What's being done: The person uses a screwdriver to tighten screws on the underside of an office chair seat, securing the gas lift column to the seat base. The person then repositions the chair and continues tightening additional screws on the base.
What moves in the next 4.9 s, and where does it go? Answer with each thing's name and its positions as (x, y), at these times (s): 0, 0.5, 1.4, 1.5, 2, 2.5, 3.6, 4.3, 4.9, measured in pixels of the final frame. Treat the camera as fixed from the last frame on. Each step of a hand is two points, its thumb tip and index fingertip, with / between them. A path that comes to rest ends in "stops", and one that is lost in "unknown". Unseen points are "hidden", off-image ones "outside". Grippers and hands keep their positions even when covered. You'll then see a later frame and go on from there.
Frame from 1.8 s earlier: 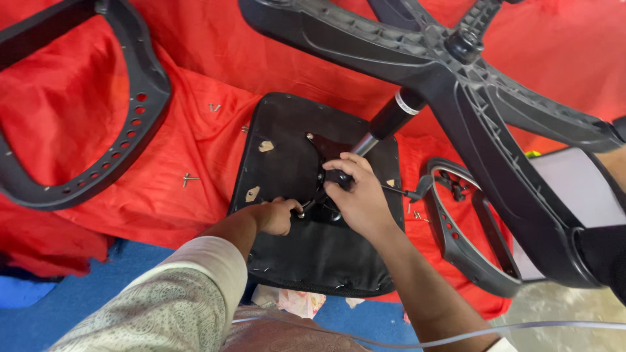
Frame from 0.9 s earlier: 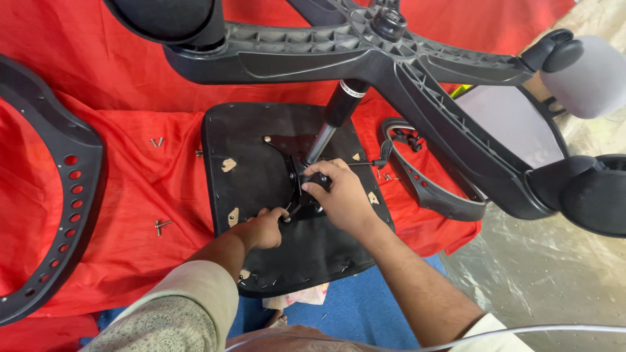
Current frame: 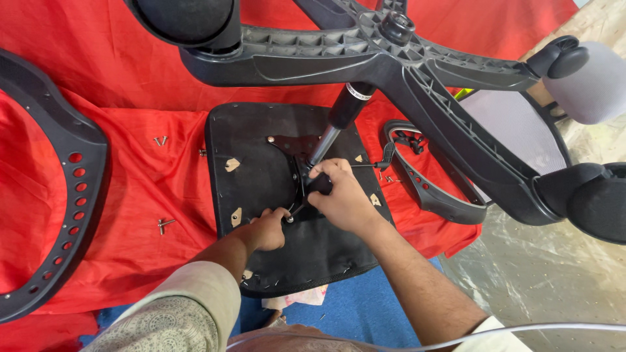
right hand: (312, 196)/(312, 176) (314, 198)/(311, 174) (306, 186)/(313, 182) (309, 192)/(315, 176) (303, 192)/(310, 184) (304, 196)/(307, 177) (305, 197)/(313, 163) (306, 195)/(313, 176) (302, 198)/(307, 174)

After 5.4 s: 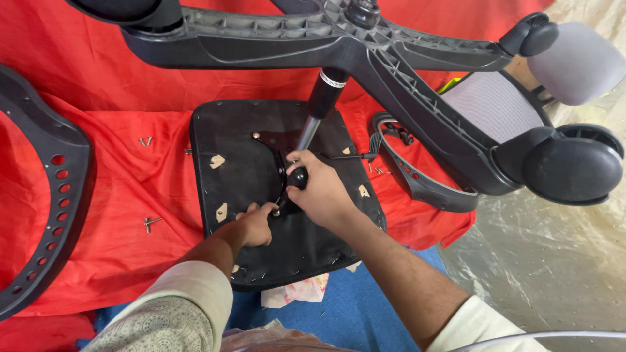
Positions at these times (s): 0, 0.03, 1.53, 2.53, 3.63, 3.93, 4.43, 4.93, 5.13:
black-handled screwdriver: (292, 185) (294, 185) (294, 181) (294, 177) (293, 177) stops
right hand: (291, 192)/(290, 164) (293, 193)/(290, 164) (284, 182)/(293, 161) (294, 182)/(287, 152) (286, 179)/(283, 151) (279, 183)/(279, 156) (287, 180)/(285, 160) (286, 176)/(284, 145) (285, 177)/(280, 154)

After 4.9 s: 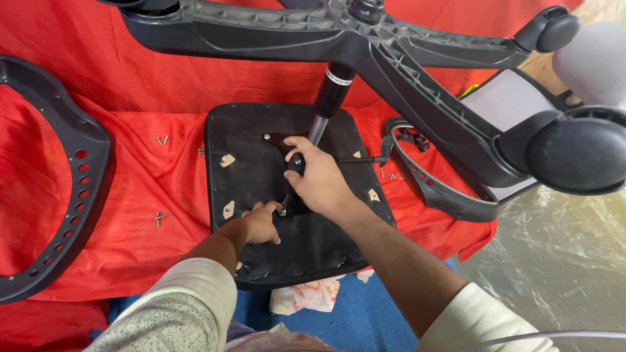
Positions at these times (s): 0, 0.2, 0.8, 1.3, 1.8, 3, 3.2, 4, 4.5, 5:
black-handled screwdriver: (293, 172) (293, 174) (297, 173) (292, 173) (290, 176) (275, 177) (275, 176) (272, 173) (272, 173) (278, 174)
silver screw: (282, 211) (282, 211) (281, 210) (283, 209) (283, 212) (268, 214) stops
left hand: (277, 244)/(282, 207) (278, 244)/(283, 203) (278, 242)/(282, 205) (278, 242)/(284, 202) (282, 239)/(285, 206) (273, 231)/(278, 218) (275, 238)/(277, 219) (279, 234)/(279, 219) (279, 225)/(279, 215) (281, 226)/(280, 222)
right hand: (287, 176)/(287, 147) (287, 178)/(283, 155) (297, 178)/(293, 157) (286, 178)/(284, 153) (276, 174)/(284, 162) (268, 179)/(276, 163) (275, 180)/(277, 154) (260, 174)/(270, 165) (263, 176)/(273, 164) (272, 178)/(277, 159)

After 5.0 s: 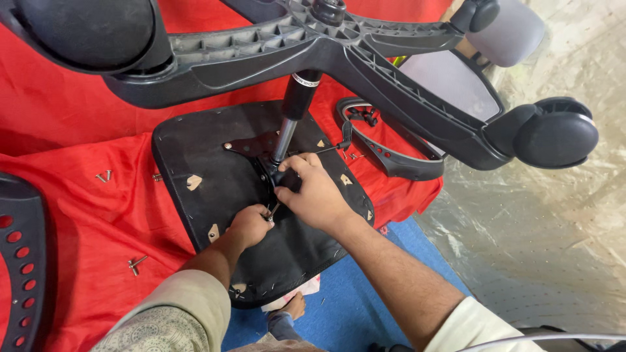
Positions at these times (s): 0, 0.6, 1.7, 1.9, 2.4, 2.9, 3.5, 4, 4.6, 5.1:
right hand: (279, 192)/(282, 170) (269, 195)/(276, 175) (273, 189)/(284, 174) (282, 189)/(284, 171) (274, 185)/(286, 178) (278, 193)/(279, 175) (280, 195)/(277, 167) (287, 190)/(284, 164) (283, 189)/(291, 162) (280, 179)/(286, 165)

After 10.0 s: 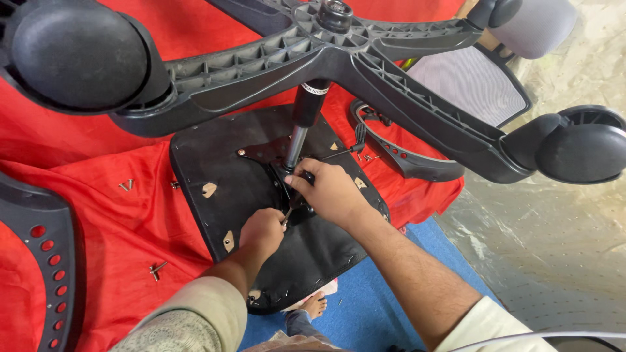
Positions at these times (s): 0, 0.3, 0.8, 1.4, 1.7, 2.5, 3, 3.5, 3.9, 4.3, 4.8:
right hand: (292, 184)/(299, 181) (294, 203)/(296, 179) (285, 179)/(293, 171) (282, 192)/(291, 176) (293, 197)/(293, 170) (294, 189)/(298, 173) (296, 198)/(292, 174) (294, 196)/(296, 175) (290, 187)/(300, 173) (298, 194)/(292, 163) (294, 197)/(293, 170)

